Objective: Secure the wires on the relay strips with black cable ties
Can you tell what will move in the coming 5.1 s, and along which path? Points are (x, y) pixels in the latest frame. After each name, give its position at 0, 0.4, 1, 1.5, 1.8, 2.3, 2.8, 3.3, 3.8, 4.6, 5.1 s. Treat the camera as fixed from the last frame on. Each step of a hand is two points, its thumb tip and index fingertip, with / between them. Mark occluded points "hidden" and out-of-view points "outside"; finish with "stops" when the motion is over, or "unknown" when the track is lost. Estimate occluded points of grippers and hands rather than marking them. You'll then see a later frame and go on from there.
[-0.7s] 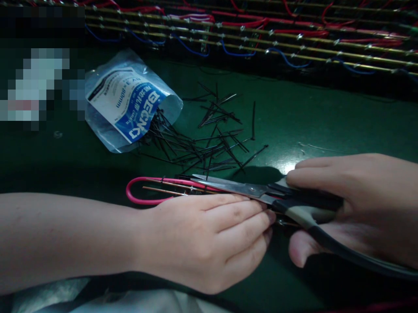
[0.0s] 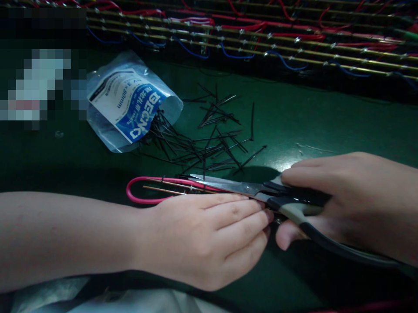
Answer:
scissors with grey-black handles: (274, 197) (275, 197) (273, 195) (306, 134) (299, 135) (295, 138) stops
black relay strip with copper rods and red wire: (333, 223) (333, 223) (333, 223) (333, 223) (324, 217) (315, 217) (308, 213) (298, 212) (297, 213) (253, 207) (225, 201)
left hand: (252, 249)/(267, 233) (250, 251)/(268, 234) (251, 249)/(269, 233) (251, 250)/(267, 231) (246, 243)/(259, 218) (247, 229)/(253, 208) (245, 312)/(263, 311) outside (241, 302)/(238, 293) (244, 252)/(243, 249) (243, 258)/(244, 248)
right hand: (281, 215)/(302, 208) (283, 212)/(302, 208) (288, 204)/(297, 204) (291, 149)/(333, 157) (300, 149)/(323, 155) (288, 211)/(283, 200) (290, 204)/(282, 205) (279, 206)/(272, 207) (269, 205)/(270, 206) (275, 213)/(275, 206) (251, 212)/(248, 198)

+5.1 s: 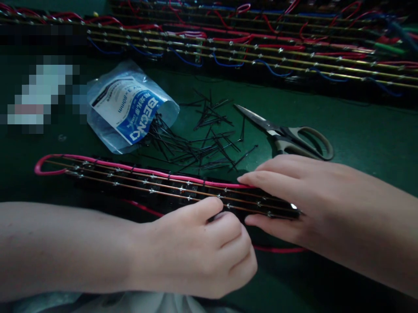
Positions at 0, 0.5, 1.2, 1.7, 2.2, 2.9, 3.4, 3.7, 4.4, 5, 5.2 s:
black relay strip with copper rods and red wire: (220, 197) (214, 196) (190, 184) (189, 182) (187, 180) (190, 181) (190, 181) (191, 180) (191, 179) (195, 183) (193, 185)
left hand: (237, 248)/(238, 240) (235, 205)/(232, 195) (210, 188)/(205, 177) (211, 184)/(207, 175) (209, 182)/(212, 169) (212, 185)/(215, 160) (214, 185)/(217, 159) (211, 188)/(222, 156) (212, 193)/(226, 172) (209, 194)/(220, 173) (212, 197)/(216, 177)

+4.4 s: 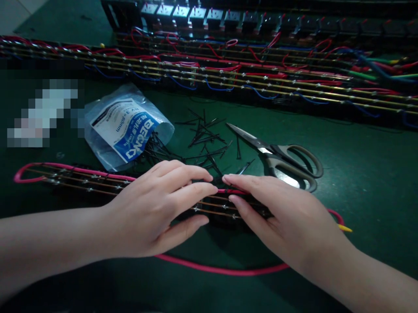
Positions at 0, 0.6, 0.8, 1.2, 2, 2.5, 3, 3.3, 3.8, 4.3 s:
black relay strip with copper rods and red wire: (183, 198) (185, 203) (184, 205) (184, 206) (182, 211) (182, 210) (182, 214) stops
left hand: (203, 213)/(217, 191) (200, 213)/(211, 191) (203, 216)/(208, 195) (202, 216)/(209, 201) (204, 226)/(205, 196) (204, 217)/(202, 204) (204, 220)/(216, 206) (201, 220)/(219, 191) (201, 219)/(222, 189) (199, 228)/(231, 205)
right hand: (237, 193)/(223, 180) (253, 209)/(237, 208) (240, 207)/(231, 209) (244, 223)/(234, 225) (236, 229)/(224, 232) (232, 230)/(227, 246) (228, 225)/(223, 244) (227, 224)/(222, 242) (229, 211)/(220, 215) (230, 210)/(223, 214)

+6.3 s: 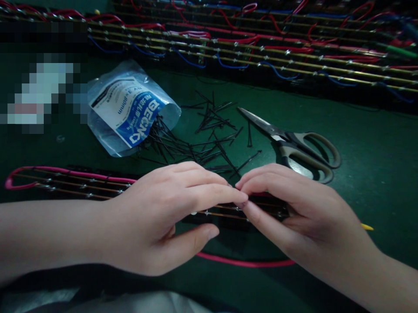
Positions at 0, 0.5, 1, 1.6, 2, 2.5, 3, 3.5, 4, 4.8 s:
black relay strip with copper rods and red wire: (194, 203) (194, 203) (194, 203) (194, 203) (194, 202) (192, 201) (189, 195) stops
short black cable tie: hidden hidden hidden hidden hidden hidden (210, 197) (214, 186) (219, 175) (221, 168)
left hand: (210, 225)/(249, 200) (214, 223)/(249, 201) (214, 218)/(244, 202) (214, 211)/(234, 198) (218, 217)/(228, 192) (211, 206)/(219, 191) (216, 201)/(218, 192) (216, 184)/(220, 189) (217, 175)/(214, 186) (219, 176)/(219, 183)
right hand: (243, 197)/(238, 202) (244, 197)/(238, 203) (255, 204)/(233, 203) (258, 203)/(245, 205) (256, 193)/(253, 196) (227, 218)/(232, 193) (227, 213)/(233, 199) (229, 214)/(231, 195) (229, 212)/(231, 197) (230, 212)/(227, 192)

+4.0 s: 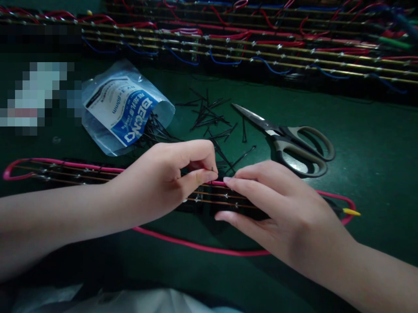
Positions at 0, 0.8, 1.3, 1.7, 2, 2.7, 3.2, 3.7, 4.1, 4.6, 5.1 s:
black relay strip with copper rods and red wire: (184, 190) (186, 193) (185, 192) (185, 192) (186, 193) (185, 193) (188, 193) (185, 193) (184, 192) (187, 193) (156, 189)
short black cable tie: (213, 170) (216, 164) (212, 161) (213, 162) (213, 163) (217, 161) hidden hidden hidden hidden hidden
left hand: (211, 170)/(208, 181) (213, 171)/(214, 178) (211, 165)/(211, 176) (218, 174)/(212, 178) (210, 171)/(211, 179) (209, 170)/(212, 174) (209, 169)/(228, 139) (223, 201)/(215, 196) (225, 198)/(217, 190) (210, 211)/(221, 191) (207, 212)/(193, 184)
right hand: (224, 207)/(226, 192) (226, 207)/(222, 187) (225, 206)/(219, 188) (226, 205)/(220, 185) (226, 206)/(221, 183) (226, 206)/(221, 185) (226, 206)/(221, 185) (232, 202)/(235, 194) (230, 203)/(234, 195) (230, 201)/(225, 194) (235, 208)/(238, 188)

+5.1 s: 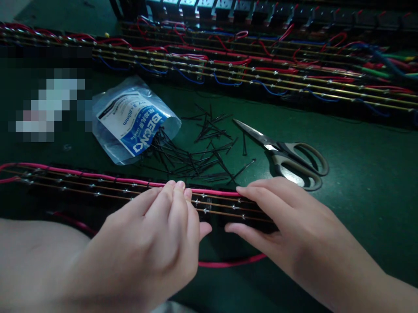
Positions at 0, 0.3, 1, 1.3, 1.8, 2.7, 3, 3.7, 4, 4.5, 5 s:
black cable tie: (243, 170) (243, 170) (243, 170) (243, 170) (242, 170) (238, 169) (237, 169) (237, 171) (238, 175) (238, 179) (238, 181)
left hand: (209, 222)/(197, 195) (205, 207)/(197, 200) (221, 207)/(207, 198) (222, 218)/(198, 217) (219, 221)/(200, 212) (228, 232)/(204, 208) (222, 199)/(216, 185) (219, 190)/(223, 178) (222, 193)/(221, 184) (224, 205)/(221, 198) (227, 217)/(221, 205)
right hand: (235, 219)/(238, 200) (230, 214)/(235, 200) (227, 218)/(236, 205) (252, 193)/(247, 198) (258, 164)/(253, 156) (254, 167)/(250, 170) (254, 167)/(250, 170) (253, 169)/(250, 172) (251, 170)/(249, 173) (245, 186)/(245, 182) (244, 181)/(241, 178)

